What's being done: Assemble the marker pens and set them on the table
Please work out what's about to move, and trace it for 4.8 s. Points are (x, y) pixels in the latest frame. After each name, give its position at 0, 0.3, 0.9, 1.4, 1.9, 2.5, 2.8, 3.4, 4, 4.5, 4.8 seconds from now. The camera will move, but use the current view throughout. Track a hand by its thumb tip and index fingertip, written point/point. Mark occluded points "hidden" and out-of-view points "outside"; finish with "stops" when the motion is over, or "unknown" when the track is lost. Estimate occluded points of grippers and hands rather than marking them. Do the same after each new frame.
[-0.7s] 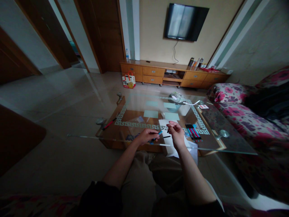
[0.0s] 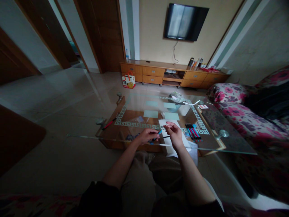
blue marker pen barrel: (158, 135) (158, 135) (158, 134) (157, 134) (158, 133) (158, 134) (157, 134) (157, 134) (157, 134) (156, 131) (155, 128)
thin white pen refill: (164, 128) (163, 128) (161, 125) (157, 123) (157, 123) (160, 124) (162, 126) (165, 128) hidden hidden hidden
black pen grip tube: (167, 137) (167, 137) (167, 137) (167, 137) (165, 136) (169, 126) (168, 125) (170, 125) (166, 127) (164, 128) (162, 128)
left hand: (159, 136)/(160, 136) (159, 135)/(160, 136) (159, 135)/(160, 135) (159, 134)/(159, 133) (159, 134)/(159, 134) (159, 134)/(160, 133) (159, 134)/(160, 133) (158, 134)/(160, 134) (158, 134)/(160, 134) (157, 131)/(156, 130) (154, 127)/(152, 126)
right hand: (167, 126)/(167, 123) (165, 127)/(166, 124) (172, 125)/(173, 122) (168, 134)/(164, 132) (166, 137)/(162, 134) (170, 126)/(170, 123) (173, 124)/(173, 123) (176, 124)/(176, 123) (170, 126)/(171, 123) (167, 128)/(168, 124) (165, 129)/(165, 126)

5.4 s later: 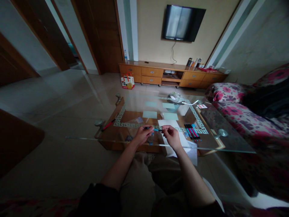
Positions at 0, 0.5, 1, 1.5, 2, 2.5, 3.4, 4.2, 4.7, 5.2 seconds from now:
right hand: (164, 128)/(163, 128) (163, 129)/(163, 128) (162, 131)/(163, 128) (164, 128)/(162, 129) (164, 129)/(161, 127) (163, 130)/(162, 126) (163, 129)/(161, 127) (173, 127)/(173, 125) (169, 132)/(166, 129) (168, 127)/(168, 126)

